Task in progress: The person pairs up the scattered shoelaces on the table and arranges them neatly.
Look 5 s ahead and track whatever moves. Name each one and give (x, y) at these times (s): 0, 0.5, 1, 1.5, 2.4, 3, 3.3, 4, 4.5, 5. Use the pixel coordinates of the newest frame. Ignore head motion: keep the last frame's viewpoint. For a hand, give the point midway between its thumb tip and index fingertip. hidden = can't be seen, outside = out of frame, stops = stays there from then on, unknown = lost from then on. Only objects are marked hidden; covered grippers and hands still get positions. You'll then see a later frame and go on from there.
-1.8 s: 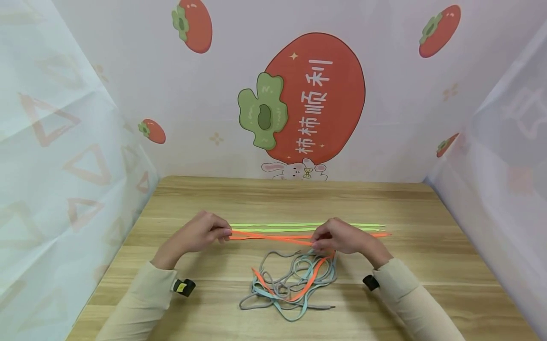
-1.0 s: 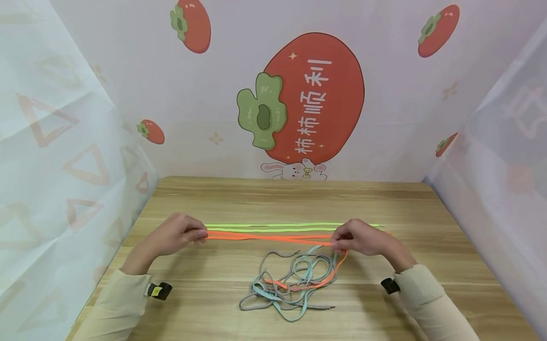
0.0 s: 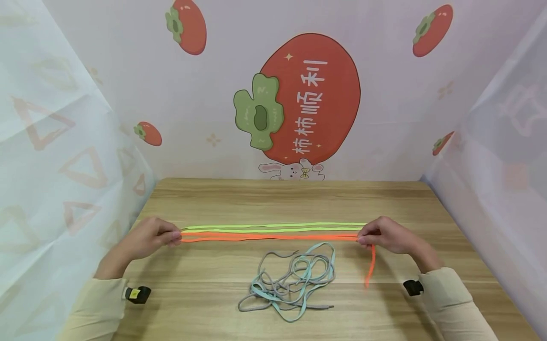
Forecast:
left hand: (174, 241) (170, 242) (168, 245) (168, 247) (168, 252) (170, 253) (167, 252) (183, 242) (236, 254) (268, 283)
right hand: (357, 245) (370, 244) (379, 240) (386, 239) (383, 243) (385, 243) (389, 244) (367, 232) (320, 253) (287, 287)

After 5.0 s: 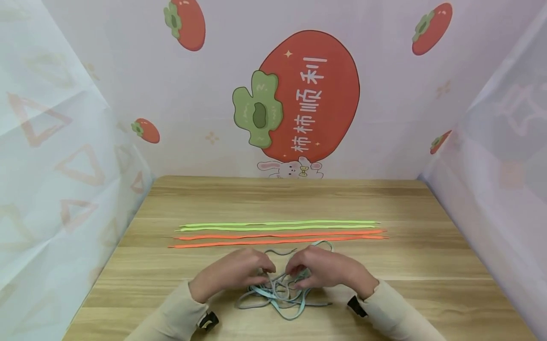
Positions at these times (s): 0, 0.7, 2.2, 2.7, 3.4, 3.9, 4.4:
gray shoelace: (280, 278) (277, 269) (276, 266) (275, 264) (276, 257) (277, 253) (276, 243)
left hand: (267, 280) (271, 272) (230, 272) (215, 270) (199, 263) (185, 258) (166, 251)
right hand: (286, 285) (275, 289) (315, 271) (325, 272) (347, 265) (366, 258) (380, 248)

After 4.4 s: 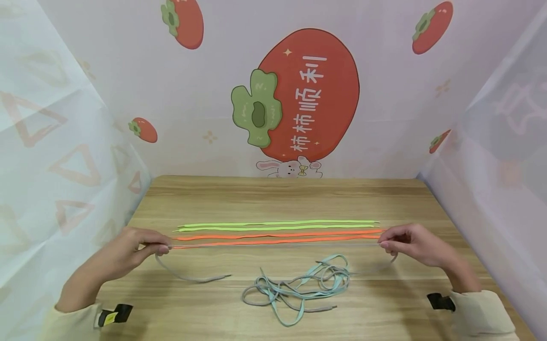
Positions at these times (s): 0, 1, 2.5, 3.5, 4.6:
left hand: (164, 252) (142, 242) (128, 253) (133, 257) (156, 251)
right hand: (380, 248) (411, 241) (425, 239) (421, 240) (396, 233)

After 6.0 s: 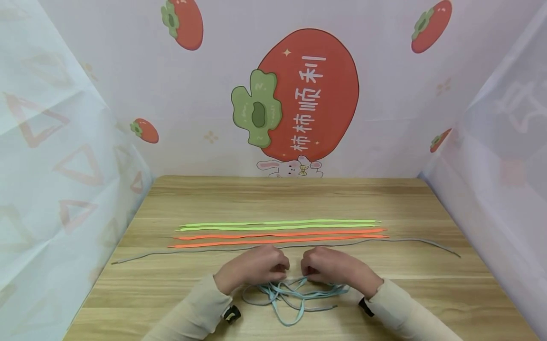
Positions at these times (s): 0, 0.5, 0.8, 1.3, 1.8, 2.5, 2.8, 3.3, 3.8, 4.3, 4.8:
gray shoelace: (296, 280) (296, 269) (295, 266) (291, 267) (288, 268) (285, 265) (283, 266) (284, 267) (283, 264) (283, 255) (284, 247)
light blue shoelace: hidden hidden hidden hidden hidden (349, 282) (359, 281) (371, 289) (376, 284) (392, 287) (397, 283)
left hand: (282, 276) (291, 276) (286, 271) (265, 271) (245, 272) (220, 272) (211, 271) (197, 269) (178, 265) (157, 257) (141, 254)
right hand: (303, 280) (295, 272) (297, 270) (310, 273) (322, 273) (341, 273) (349, 274) (366, 279) (386, 277) (407, 263) (426, 252)

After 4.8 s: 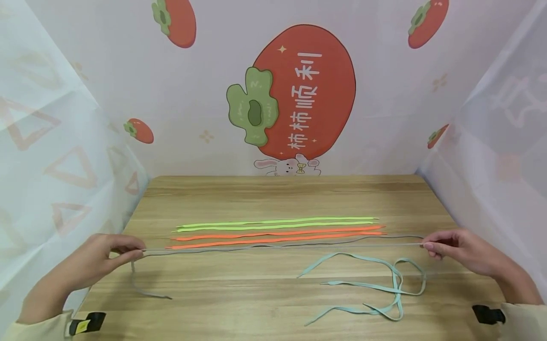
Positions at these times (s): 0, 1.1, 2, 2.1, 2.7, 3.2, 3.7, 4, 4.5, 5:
light blue shoelace: (396, 281) (396, 281) (396, 281) (396, 281) (396, 281) (396, 281) (396, 281) (396, 281) (396, 281) (362, 284)
left hand: (137, 256) (118, 262) (121, 271) (122, 270) (129, 267) (126, 266) (138, 260) (169, 255) (237, 263) (287, 276)
right hand: (424, 249) (444, 237) (428, 242) (426, 242) (421, 242) (425, 241) (405, 246) (374, 254) (344, 261) (315, 274)

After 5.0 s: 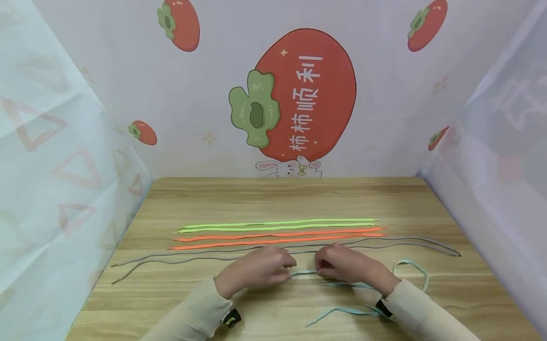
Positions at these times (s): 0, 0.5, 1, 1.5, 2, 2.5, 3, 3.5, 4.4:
light blue shoelace: (363, 285) (352, 282) (352, 282) (351, 283) (330, 276) (313, 272) (290, 265) (279, 259) (276, 240)
left hand: (288, 276) (293, 282) (277, 283) (257, 286) (221, 284) (192, 282) (174, 279) (164, 276) (152, 258)
right hand: (316, 274) (295, 277) (294, 281) (301, 284) (319, 279) (336, 276) (355, 268) (374, 257) (390, 234)

